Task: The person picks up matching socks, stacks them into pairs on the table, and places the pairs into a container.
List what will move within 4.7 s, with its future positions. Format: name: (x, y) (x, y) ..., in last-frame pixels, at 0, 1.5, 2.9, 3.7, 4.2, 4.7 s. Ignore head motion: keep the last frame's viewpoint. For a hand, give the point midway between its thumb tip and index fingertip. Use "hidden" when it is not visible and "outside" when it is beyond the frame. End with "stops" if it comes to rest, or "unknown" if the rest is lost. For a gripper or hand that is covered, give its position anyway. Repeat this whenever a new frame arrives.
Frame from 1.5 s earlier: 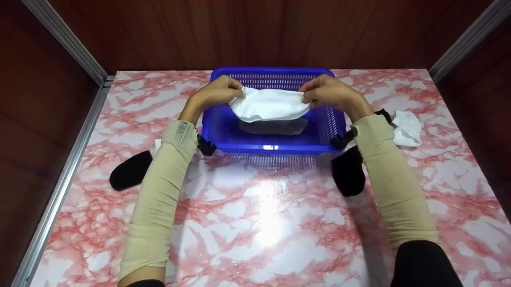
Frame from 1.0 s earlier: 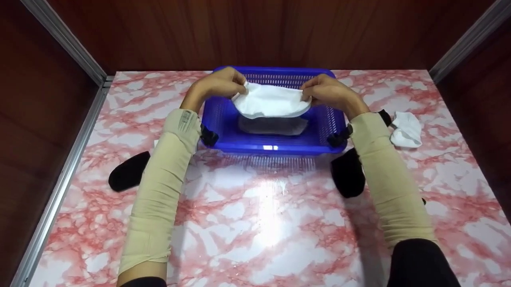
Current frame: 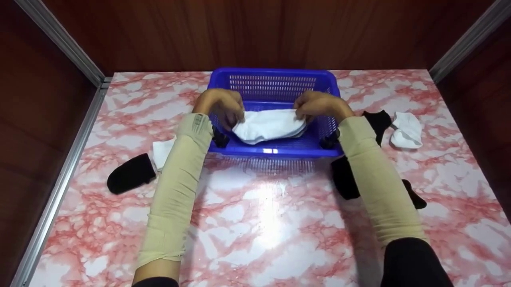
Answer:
white ankle sock: (163, 153) (163, 153) (163, 153) (163, 153) (163, 153) (185, 151)
left hand: (247, 118) (248, 118) (243, 94) (204, 96) (194, 122) (198, 138)
right hand: (301, 115) (301, 120) (322, 94) (331, 100) (332, 102) (332, 104)

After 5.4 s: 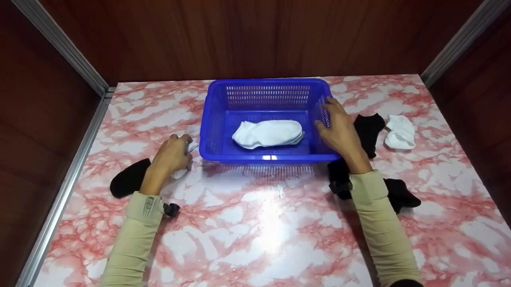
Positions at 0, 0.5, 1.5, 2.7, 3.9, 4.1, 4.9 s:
white ankle sock: (185, 156) (183, 163) (177, 170) (266, 185) (259, 213) (263, 215) (270, 203)
left hand: (195, 146) (195, 152) (195, 153) (274, 183) (255, 217) (260, 217) (252, 198)
right hand: (324, 111) (323, 111) (326, 110) (325, 109) (282, 203) (282, 225) (291, 202)

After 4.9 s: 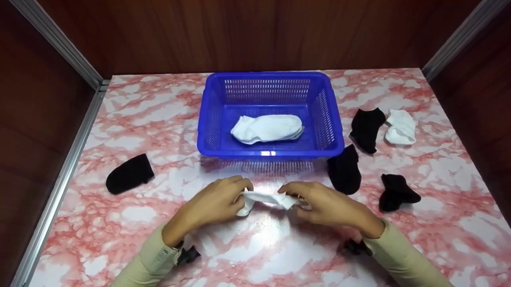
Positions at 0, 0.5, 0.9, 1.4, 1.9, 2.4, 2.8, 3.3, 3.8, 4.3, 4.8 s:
left hand: (251, 194) (258, 195) (251, 195) (254, 188) (252, 190) (259, 188) (265, 199) (265, 195) (252, 167) (246, 141) (232, 111)
right hand: (291, 198) (297, 193) (307, 192) (313, 191) (313, 195) (309, 190) (299, 200) (299, 195) (312, 181) (342, 146) (374, 120)

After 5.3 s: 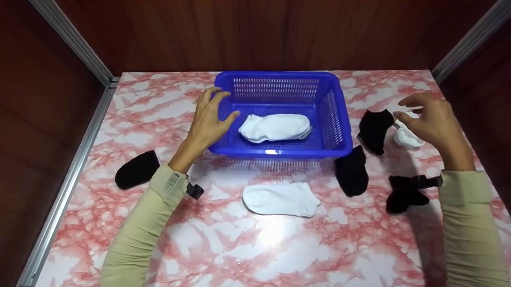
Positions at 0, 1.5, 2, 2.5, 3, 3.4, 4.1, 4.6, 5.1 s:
white ankle sock: (408, 133) (404, 133) (408, 131) (399, 127) (379, 132) (362, 144) (320, 171) (292, 188) (279, 200)
left hand: (238, 101) (224, 101) (225, 101) (224, 101) (224, 101) (224, 101) (226, 97) (260, 160) (270, 196)
right hand: (400, 107) (408, 131) (417, 125) (408, 121) (390, 125) (372, 137) (325, 164) (300, 184) (286, 197)

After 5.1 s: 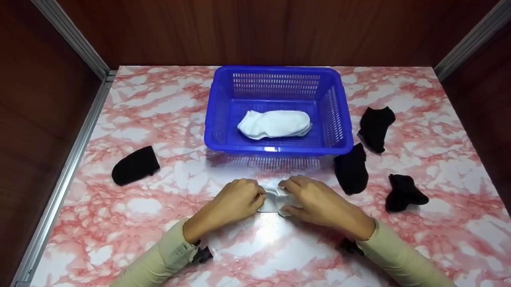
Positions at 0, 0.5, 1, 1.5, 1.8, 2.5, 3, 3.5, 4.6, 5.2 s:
white ankle sock: (269, 206) (269, 206) (269, 206) (269, 206) (269, 206) (269, 206) (269, 206) (269, 206) (286, 203) (285, 201)
white ankle sock: (278, 198) (291, 195) (294, 189) (283, 199) (285, 200) (283, 194) (287, 184) (282, 195) stops
left hand: (269, 194) (287, 195) (270, 192) (266, 185) (276, 209) (268, 196) (268, 180) (259, 183) (257, 183) (256, 181)
right hand: (285, 195) (296, 175) (317, 170) (315, 192) (305, 211) (308, 198) (316, 179) (310, 185) (309, 187) (308, 181)

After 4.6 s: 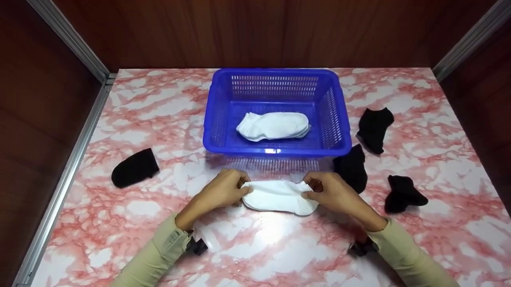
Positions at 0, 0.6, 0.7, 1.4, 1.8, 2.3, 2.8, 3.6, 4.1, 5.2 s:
white ankle sock: (279, 205) (279, 202) (280, 202) (280, 196) (283, 193) (288, 175) (287, 152) (287, 121) (282, 114) (277, 118)
white ankle sock: (280, 195) (280, 194) (280, 194) (281, 192) (284, 189) (289, 171) (289, 148) (289, 118) (283, 110) (278, 116)
left hand: (256, 185) (254, 183) (254, 183) (255, 182) (256, 177) (258, 159) (257, 137) (258, 109) (255, 101) (254, 109)
right hand: (307, 189) (306, 182) (306, 182) (310, 180) (316, 178) (324, 160) (325, 135) (321, 106) (313, 100) (306, 108)

